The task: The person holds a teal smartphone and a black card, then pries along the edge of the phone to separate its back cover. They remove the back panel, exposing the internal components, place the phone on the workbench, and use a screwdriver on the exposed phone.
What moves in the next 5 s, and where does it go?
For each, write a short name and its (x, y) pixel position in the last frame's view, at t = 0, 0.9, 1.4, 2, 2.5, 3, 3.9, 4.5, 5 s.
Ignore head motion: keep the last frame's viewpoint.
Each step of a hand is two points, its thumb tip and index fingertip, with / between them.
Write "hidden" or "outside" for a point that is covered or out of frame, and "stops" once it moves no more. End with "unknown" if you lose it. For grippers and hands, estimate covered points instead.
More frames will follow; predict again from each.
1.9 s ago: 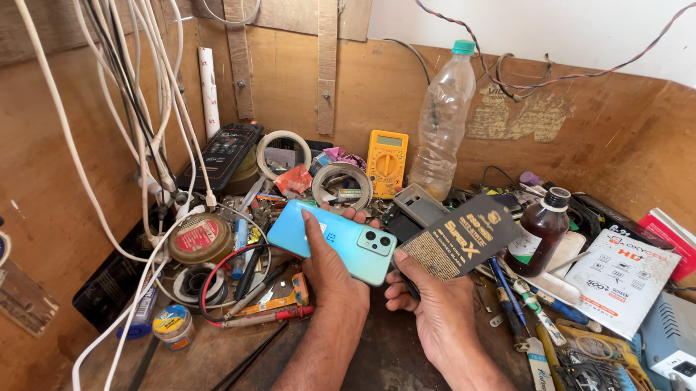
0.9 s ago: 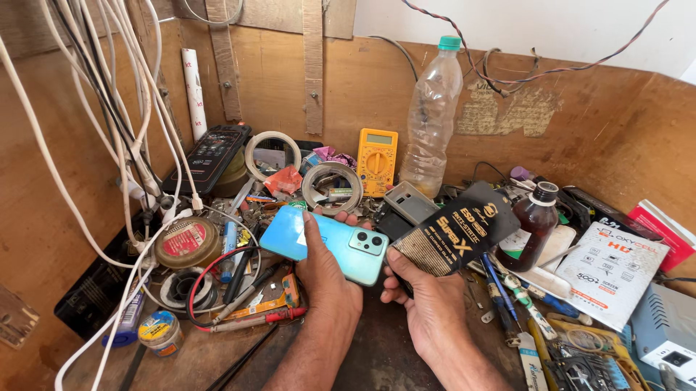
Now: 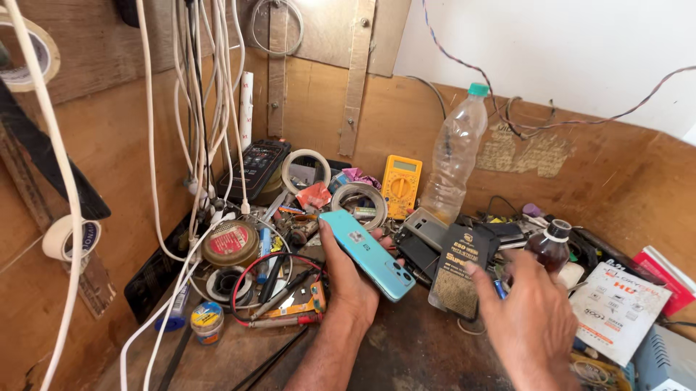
teal smartphone: (367, 254) (369, 258) (380, 253) (384, 246) stops
left hand: (319, 228)/(363, 224) (332, 225)/(361, 224) (368, 227)/(381, 231) (410, 265)/(387, 219) (412, 268)/(386, 221) (413, 271)/(384, 217) (408, 271)/(384, 224) stops
right hand: (471, 271)/(506, 264) (402, 312)/(399, 281) (413, 301)/(419, 250) (418, 297)/(427, 248) (422, 298)/(435, 245) (424, 297)/(435, 245) (420, 289)/(416, 269) (417, 282)/(420, 274) (419, 279)/(420, 278)

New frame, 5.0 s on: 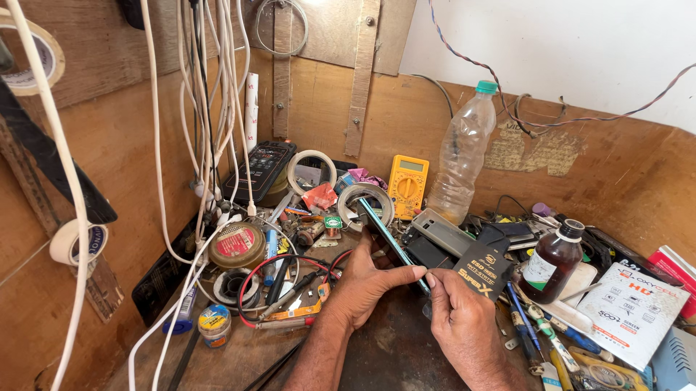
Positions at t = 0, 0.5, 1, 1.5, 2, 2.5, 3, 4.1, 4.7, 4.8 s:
left hand: (419, 274)/(394, 225) (420, 274)/(394, 222) (385, 232)/(367, 208) (390, 233)/(359, 206) (391, 236)/(360, 206) (391, 238)/(362, 205) (383, 225)/(362, 204) (390, 230)/(367, 197) (393, 230)/(362, 196) (396, 229)/(360, 193)
right hand: (429, 281)/(429, 280) (430, 282)/(431, 277) (429, 295)/(424, 272) (423, 291)/(418, 269) (420, 284)/(415, 267) (422, 281)/(420, 263) (423, 285)/(419, 265) (407, 264)/(401, 238) (439, 258)/(442, 246) (456, 269)/(459, 259)

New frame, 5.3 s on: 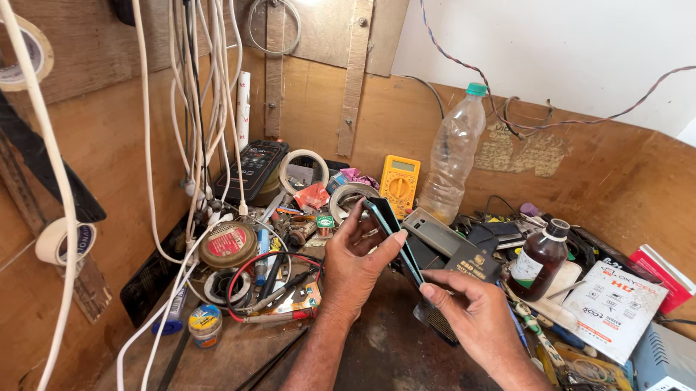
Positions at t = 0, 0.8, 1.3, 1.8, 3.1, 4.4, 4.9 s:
teal smartphone: (398, 245) (399, 251) (395, 251) (396, 253) (415, 227) (441, 251) (402, 269)
left hand: (401, 238)/(374, 199) (394, 235)/(380, 206) (391, 235)/(376, 207) (392, 237)/(374, 206) (431, 256)/(387, 192) (447, 295)/(382, 210) (367, 222)/(395, 228)
right hand: (425, 291)/(424, 278) (423, 281)/(423, 284) (423, 281)/(424, 281) (422, 282)/(424, 281) (465, 258)/(459, 235) (480, 260)/(465, 250) (428, 286)/(421, 261)

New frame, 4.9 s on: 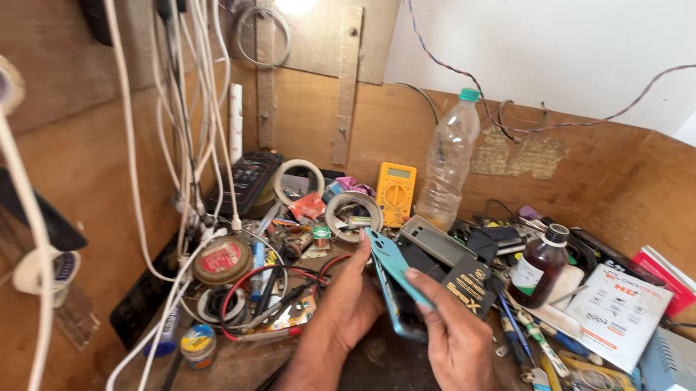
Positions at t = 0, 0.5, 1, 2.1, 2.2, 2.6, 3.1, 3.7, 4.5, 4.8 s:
teal smartphone: (398, 282) (393, 281) (397, 281) (400, 283) (399, 283) (386, 260) (396, 262) (396, 277) stops
left hand: (361, 234)/(390, 240) (361, 241)/(381, 232) (398, 261)/(375, 228) (398, 267)/(379, 229) (397, 266)/(380, 226) (363, 243)/(360, 217) (375, 249)/(372, 217) (400, 259)/(366, 226) (391, 266)/(368, 226) (386, 265)/(370, 228)
right hand: (425, 299)/(417, 273) (408, 309)/(409, 278) (417, 299)/(415, 278) (428, 294)/(427, 275) (425, 298)/(423, 280) (427, 297)/(425, 269) (429, 291)/(417, 279) (414, 302)/(420, 275) stops

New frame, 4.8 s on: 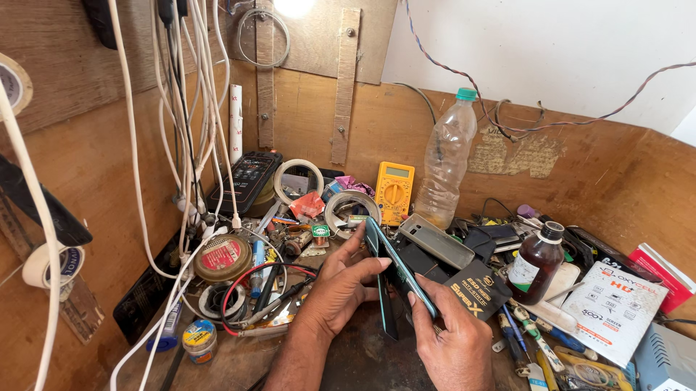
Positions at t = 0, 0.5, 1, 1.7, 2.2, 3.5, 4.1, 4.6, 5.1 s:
teal smartphone: (397, 272) (398, 272) (404, 272) (378, 294) (372, 295) (380, 294) stops
left hand: (383, 262)/(368, 226) (386, 260)/(368, 224) (323, 222)/(365, 229) (316, 238)/(377, 240) (316, 238)/(372, 241) (328, 241)/(372, 240) (330, 244)/(372, 244) (326, 244)/(362, 240) (327, 240)/(375, 241)
right hand: (412, 297)/(416, 276) (412, 298)/(418, 278) (444, 293)/(438, 280) (416, 290)/(409, 295) (392, 292)/(409, 295) (370, 259)/(383, 261) (370, 258)/(380, 261) (371, 261)/(383, 259) (379, 267)/(387, 265)

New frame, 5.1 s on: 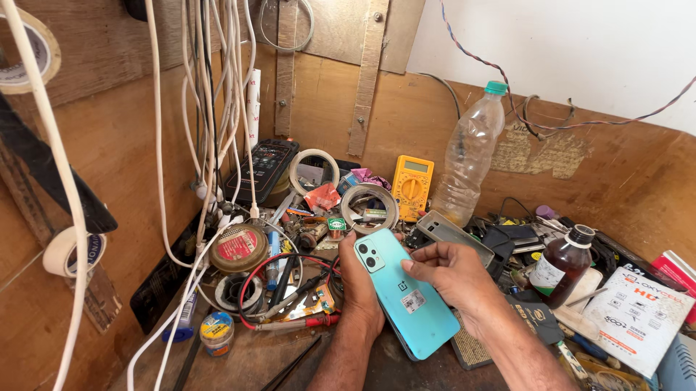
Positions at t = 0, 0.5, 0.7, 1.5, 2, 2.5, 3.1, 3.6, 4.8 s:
teal smartphone: (406, 293) (398, 293) (400, 295) (395, 286) (416, 270) stops
left hand: (349, 235)/(398, 237) (344, 233)/(396, 235) (341, 233)/(395, 238) (337, 234)/(390, 242) (405, 246)/(407, 236) (427, 268)/(401, 227) (428, 275)/(405, 228) (424, 276)/(401, 225) (418, 258)/(398, 220)
right hand: (402, 265)/(410, 263) (419, 372)/(425, 291) (425, 362)/(425, 308) (439, 317)/(412, 289) (443, 281)/(441, 264) (439, 281)/(442, 263) (439, 280)/(434, 262) (438, 277)/(435, 261) (464, 294)/(452, 265)

